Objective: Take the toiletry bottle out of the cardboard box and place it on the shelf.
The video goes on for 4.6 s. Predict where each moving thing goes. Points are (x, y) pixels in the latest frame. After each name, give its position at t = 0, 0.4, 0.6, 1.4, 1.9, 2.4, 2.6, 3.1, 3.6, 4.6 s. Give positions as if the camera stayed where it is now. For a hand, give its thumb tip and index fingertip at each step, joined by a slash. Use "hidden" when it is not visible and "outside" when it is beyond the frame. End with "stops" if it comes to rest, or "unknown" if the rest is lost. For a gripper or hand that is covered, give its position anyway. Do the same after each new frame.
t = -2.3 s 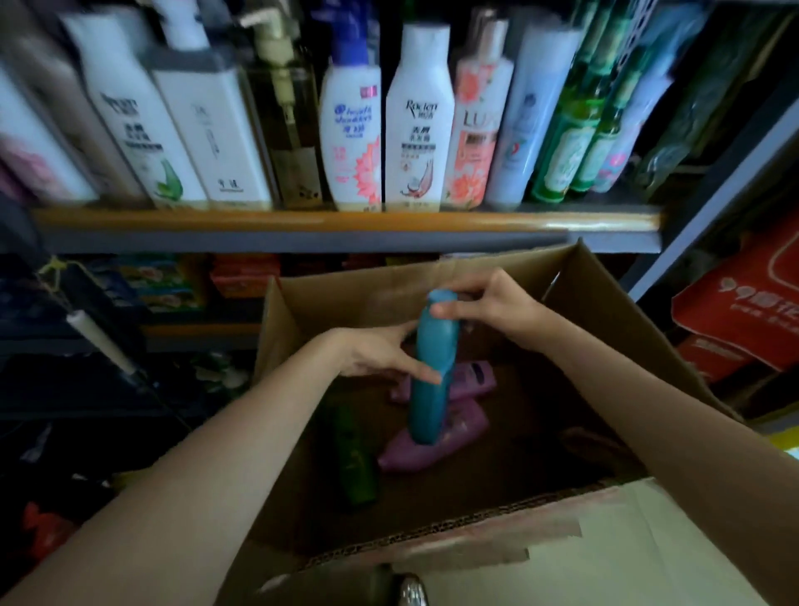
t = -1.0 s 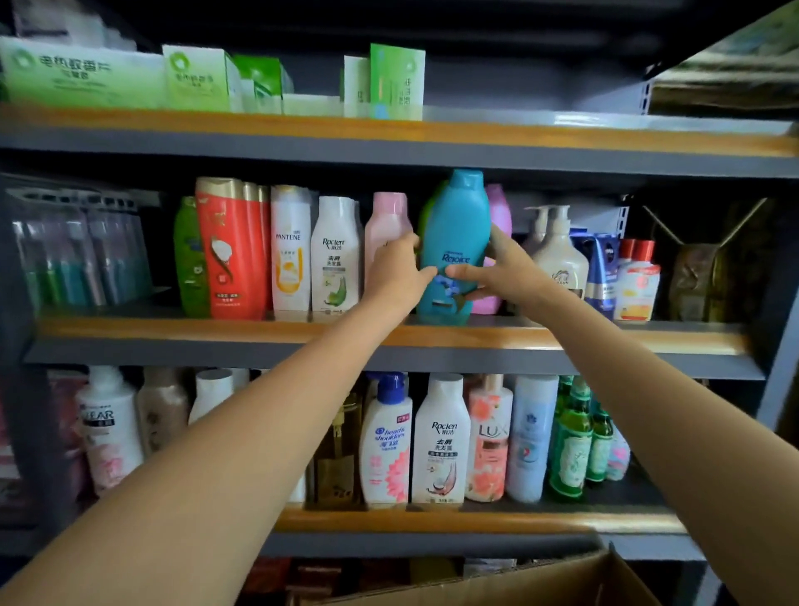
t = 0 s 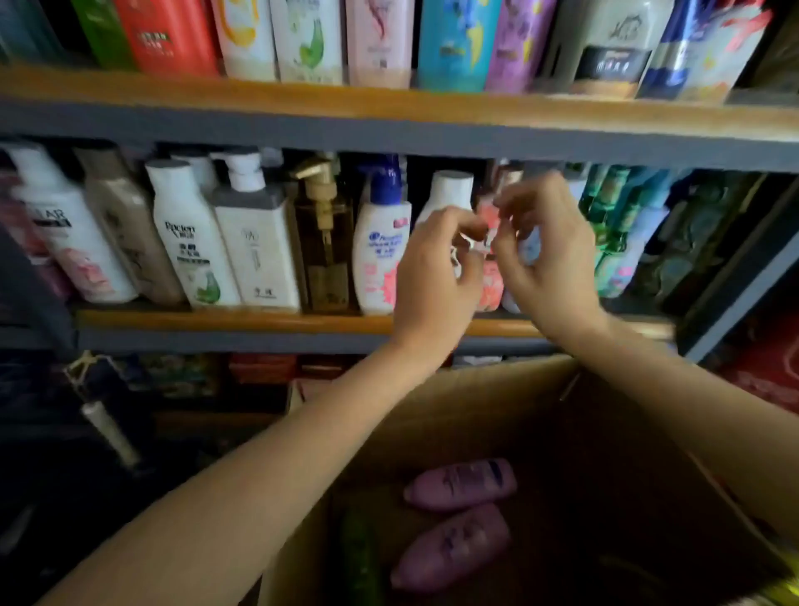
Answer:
pink shampoo bottle: (452, 549) (452, 549) (456, 550) (550, 252) outside outside outside outside outside outside
left hand: (465, 252)/(480, 233) (401, 475)/(402, 468) (387, 495)/(388, 488) (525, 344)/(541, 324) (534, 33)/(546, 72) (474, 31)/(483, 2) (477, 33)/(484, 1) (476, 41)/(492, 1) (476, 48)/(489, 12) (457, 44)/(473, 8)
right hand: (503, 223)/(497, 214) (442, 525)/(422, 498) (425, 568)/(409, 544) (587, 163)/(499, 163) outside outside outside (488, 13)/outside (496, 15)/outside (491, 19)/(571, 4)

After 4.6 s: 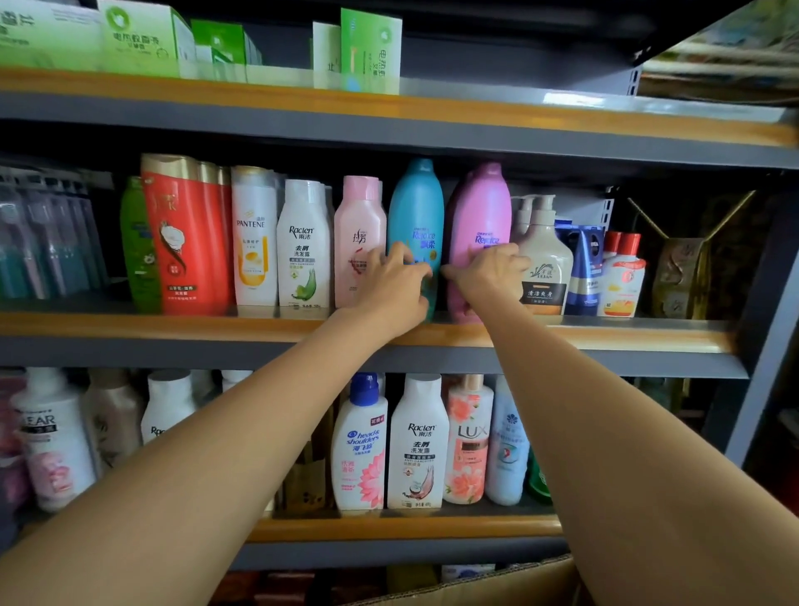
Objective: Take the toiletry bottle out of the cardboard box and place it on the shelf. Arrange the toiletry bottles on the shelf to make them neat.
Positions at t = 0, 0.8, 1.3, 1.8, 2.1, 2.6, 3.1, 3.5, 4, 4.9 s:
pink shampoo bottle: outside outside outside outside outside (521, 225) (523, 244) (479, 237) (475, 238) hidden
left hand: (417, 290)/(428, 264) (449, 395)/(462, 380) outside outside outside (528, 336)/(483, 297) (467, 282)/(459, 262) (458, 278)/(440, 276) (449, 297)/(449, 284) outside
right hand: (443, 267)/(500, 256) (473, 337)/(480, 334) outside outside outside (462, 275)/(529, 231) (461, 239)/(496, 268) (436, 244)/(498, 237) (442, 258)/(493, 252) outside

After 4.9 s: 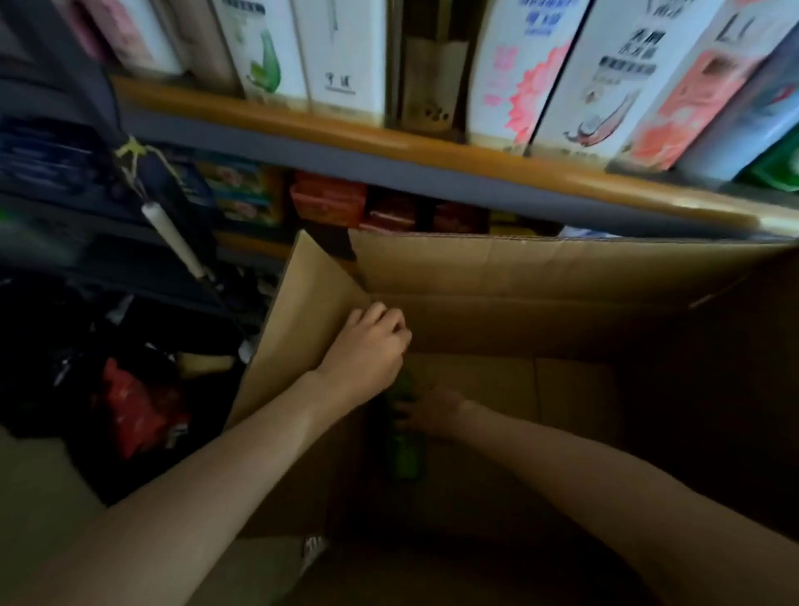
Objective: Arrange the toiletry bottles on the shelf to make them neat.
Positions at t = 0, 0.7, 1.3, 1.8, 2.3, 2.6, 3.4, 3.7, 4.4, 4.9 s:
green shampoo bottle: (403, 427) (453, 402) (578, 367) (689, 210) (651, 177) (747, 151) hidden hidden hidden hidden
left hand: (406, 339)/(411, 331) (411, 362)/(417, 357) (545, 316)/(576, 298) (550, 181)/(540, 165) (566, 233)/(559, 226) (611, 206)/(615, 192) unknown
right hand: (420, 433)/(388, 416) (489, 427)/(463, 390) (581, 390)/(571, 333) (676, 284)/(727, 204) (640, 250)/(679, 169) (716, 229)/(779, 158) unknown

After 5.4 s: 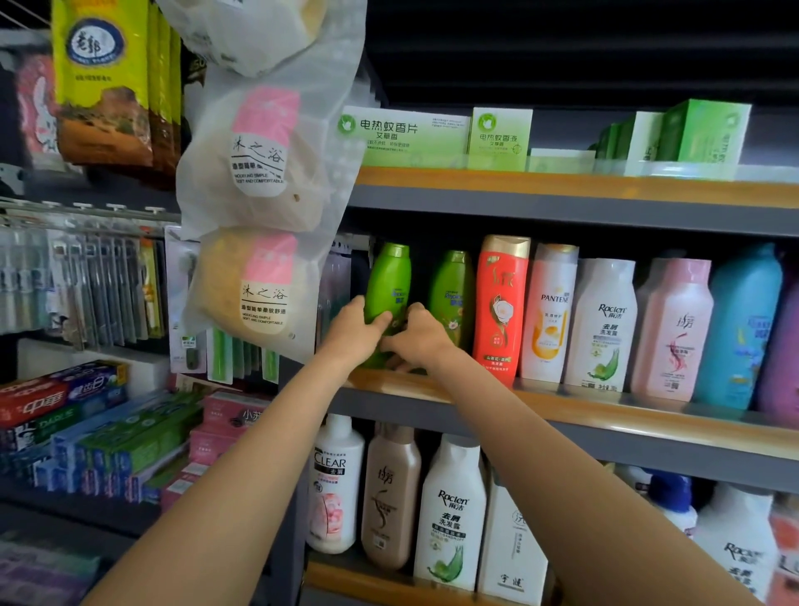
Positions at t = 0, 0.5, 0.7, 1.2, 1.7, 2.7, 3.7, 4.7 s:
green shampoo bottle: (451, 302) (451, 302) (451, 302) (451, 302) (451, 302) (435, 320) (418, 314) (421, 304)
left hand: (388, 311)/(377, 311) (382, 328)/(369, 287) (422, 327)/(425, 283) (468, 334)/(471, 306) (463, 325)/(460, 292) (398, 328)/(350, 263) (410, 329)/(361, 266) (413, 331)/(361, 278)
right hand: (373, 345)/(396, 317) (406, 335)/(412, 334) (462, 302)/(472, 291) (468, 335)/(516, 310) (487, 332)/(535, 303) (423, 294)/(429, 245) (424, 306)/(420, 239) (434, 343)/(458, 322)

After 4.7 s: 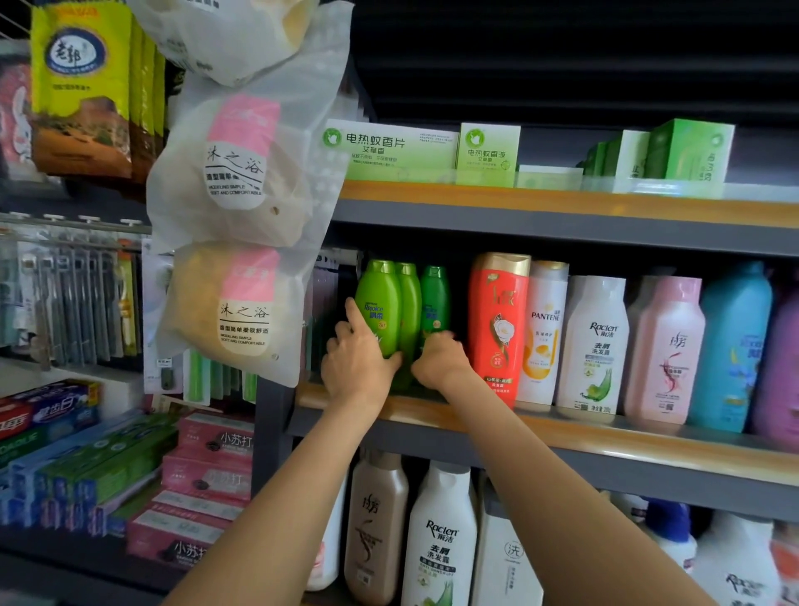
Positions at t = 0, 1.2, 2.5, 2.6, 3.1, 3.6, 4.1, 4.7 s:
green shampoo bottle: (378, 320) (392, 322) stops
green shampoo bottle: (408, 321) (418, 300) (421, 316) (421, 316) (421, 316) hidden hidden hidden
red shampoo bottle with gold cap: (499, 329) (499, 329) (498, 328) (499, 329) (494, 327) (461, 325) (452, 322) (452, 324)
left hand: (400, 350)/(346, 294) (395, 347)/(361, 312) (480, 361)/(460, 321) (483, 368)/(473, 337) (485, 369)/(479, 347) (451, 359)/(451, 342) (436, 360)/(432, 344) (438, 403)/(460, 351)
right hand: (422, 362)/(446, 340) (412, 353)/(425, 321) (514, 365)/(523, 357) (511, 372)/(510, 378) (507, 386)/(506, 375) (468, 380)/(468, 374) (456, 374)/(459, 377) (476, 370)/(475, 353)

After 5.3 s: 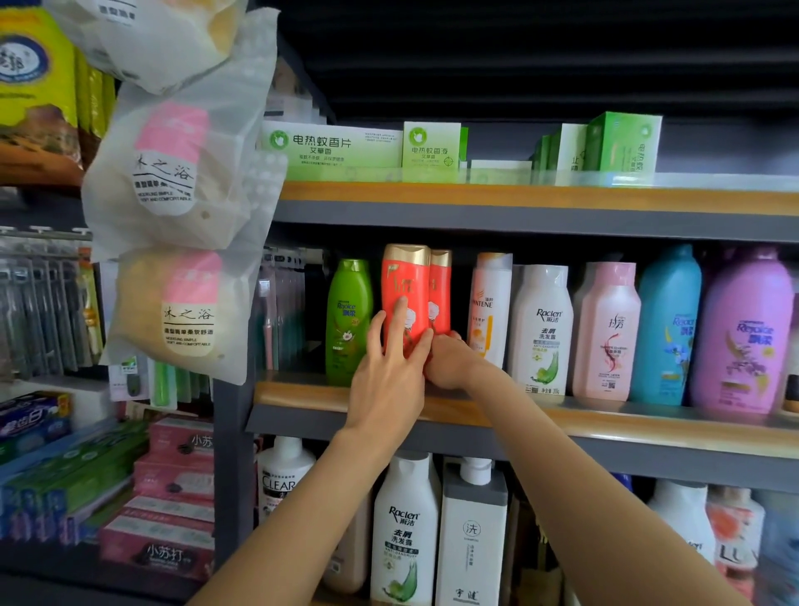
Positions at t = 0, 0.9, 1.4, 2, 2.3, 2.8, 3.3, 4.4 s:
white and yellow Pantene bottle: (489, 316) (489, 316) (485, 323) (461, 320) (455, 319) stops
white and blue Pantene bottle: hidden hidden hidden (495, 347) (495, 347) (490, 333) (490, 333) (499, 326)
left hand: (397, 390)/(415, 346) (397, 385)/(416, 346) (452, 361)/(455, 328) (439, 373)/(447, 330) (446, 376)/(466, 353) (461, 375)/(471, 353) (462, 373)/(470, 351) (458, 378)/(459, 350)
right hand: (422, 359)/(417, 354) (410, 361)/(409, 349) (501, 282)/(495, 259) (451, 286)/(465, 242) (449, 282)/(458, 253) (493, 297)/(498, 249) (486, 274)/(494, 247) (489, 292)/(505, 280)

